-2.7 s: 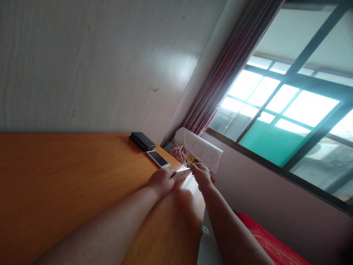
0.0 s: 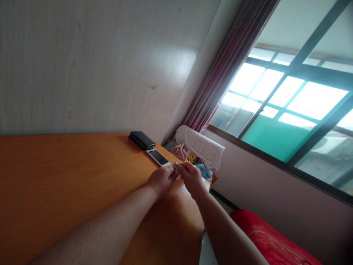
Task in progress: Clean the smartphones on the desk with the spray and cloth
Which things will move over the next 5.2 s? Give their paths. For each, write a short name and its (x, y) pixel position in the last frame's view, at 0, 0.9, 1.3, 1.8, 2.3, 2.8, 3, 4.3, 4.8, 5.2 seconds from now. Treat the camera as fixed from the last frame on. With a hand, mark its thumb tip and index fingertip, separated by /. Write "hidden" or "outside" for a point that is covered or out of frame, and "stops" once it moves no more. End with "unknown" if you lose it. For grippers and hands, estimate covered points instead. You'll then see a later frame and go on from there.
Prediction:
white smartphone: (176, 174) (182, 172) (180, 173) (176, 174) (176, 174) (182, 172) (175, 174) (184, 173) (174, 173) (155, 195)
small grey cleaning cloth: (176, 167) (193, 164) (183, 165) (175, 168) (176, 168) (189, 163) (173, 168) (194, 166) (183, 169) (182, 170)
left hand: (179, 174)/(177, 179) (178, 175)/(176, 180) (178, 175)/(176, 180) (179, 174)/(177, 179) (179, 175)/(177, 178) (178, 175)/(175, 180) (179, 174)/(177, 178) (179, 177)/(178, 177) (170, 177)/(167, 176) (149, 202)/(144, 196)
right hand: (180, 166)/(180, 169) (191, 161)/(190, 165) (185, 163)/(184, 167) (179, 166)/(178, 170) (180, 167)/(179, 169) (190, 161)/(188, 165) (179, 167)/(177, 169) (197, 164)/(189, 165) (185, 169)/(182, 173) (186, 170)/(181, 172)

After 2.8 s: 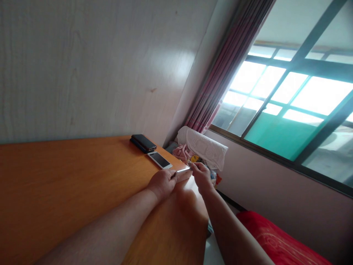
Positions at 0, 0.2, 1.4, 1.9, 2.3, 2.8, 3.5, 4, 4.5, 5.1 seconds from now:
white smartphone: (183, 174) (177, 177) (186, 175) (175, 176) (155, 198) outside hidden hidden hidden hidden
small grey cleaning cloth: (190, 165) (174, 170) (196, 168) (185, 171) (183, 172) (178, 174) (13, 247) (19, 242) hidden hidden
left hand: (179, 177)/(177, 183) (180, 176)/(178, 180) (180, 180)/(179, 179) (172, 180)/(168, 179) (149, 206)/(145, 200) unknown
right hand: (191, 163)/(190, 167) (180, 169)/(178, 171) (199, 166)/(191, 166) (187, 171)/(184, 175) (188, 171)/(183, 174) (181, 174)/(178, 174) (41, 218)/(39, 234) (36, 228)/(30, 231) unknown

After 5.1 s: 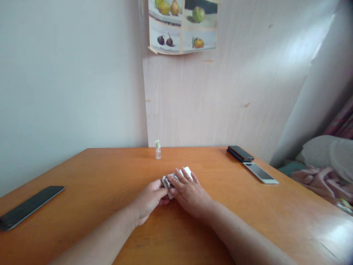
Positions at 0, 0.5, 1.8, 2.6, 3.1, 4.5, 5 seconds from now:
white smartphone: (179, 179) (180, 178) (169, 179) (178, 180) (186, 190) (177, 194) (188, 186)
small grey cleaning cloth: (168, 182) hidden (181, 176) (199, 165) (201, 169) hidden hidden
left hand: (173, 190)/(176, 184) (174, 190)/(177, 183) (165, 182)/(166, 182) (170, 188)/(173, 186) (166, 200)/(176, 194) (176, 206)/(171, 180) (175, 203)/(169, 176)

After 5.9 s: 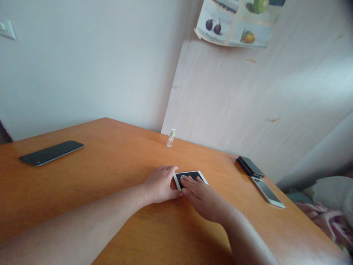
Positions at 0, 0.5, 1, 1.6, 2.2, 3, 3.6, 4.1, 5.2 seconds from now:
small grey cleaning cloth: (183, 178) (187, 182) (195, 179) (181, 178) (189, 176) (198, 175) (202, 181) (201, 178) hidden
left hand: (181, 193)/(178, 172) (180, 192)/(179, 173) (179, 192)/(179, 172) (178, 192)/(179, 172) (177, 189)/(177, 165) stops
right hand: (185, 190)/(179, 182) (191, 193)/(184, 190) (196, 186)/(192, 187) (185, 188)/(179, 179) (180, 184)/(173, 176) (196, 183)/(193, 178) (202, 187)/(201, 189) (202, 185)/(198, 185) (192, 178)/(188, 173)

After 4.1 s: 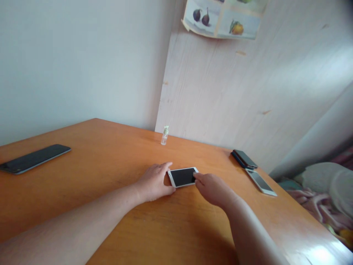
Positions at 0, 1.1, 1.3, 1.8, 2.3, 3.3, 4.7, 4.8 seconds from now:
small grey cleaning cloth: (195, 174) hidden hidden (183, 170) (186, 173) (197, 177) (178, 172) (190, 168)
right hand: (197, 180)/(193, 181) (186, 175)/(183, 170) (174, 182)/(168, 174) (184, 179)/(180, 173) (187, 182)/(182, 180) (197, 182)/(198, 187) (182, 181)/(176, 174) (190, 175)/(187, 170)

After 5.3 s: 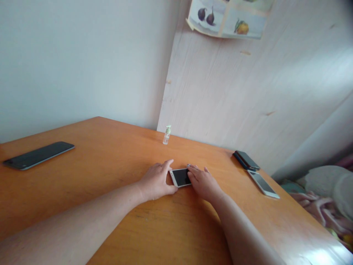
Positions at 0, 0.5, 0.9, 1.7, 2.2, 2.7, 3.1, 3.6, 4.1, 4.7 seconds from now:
white smartphone: (181, 177) (181, 176) (189, 174) (186, 176) (186, 175) (187, 174) (187, 175) (181, 177) (186, 177) (183, 172)
small grey cleaning cloth: (189, 166) (183, 170) (173, 175) (196, 176) (185, 178) (177, 180) (180, 174) (187, 170) (199, 169) (200, 182)
left hand: (175, 189)/(174, 161) (175, 188)/(173, 161) (176, 188)/(174, 162) (177, 189)/(174, 163) (177, 189)/(174, 163) (177, 188)/(174, 163) (176, 189)/(175, 163) (176, 188)/(175, 163) (175, 188)/(174, 162) (166, 173)/(168, 164)
right hand: (190, 173)/(186, 167) (185, 179)/(181, 172) (178, 186)/(171, 180) (197, 182)/(197, 187) (190, 186)/(186, 187) (184, 190)/(177, 189) (186, 185)/(178, 185) (189, 177)/(183, 174) (201, 174)/(195, 172) (202, 176)/(195, 178)

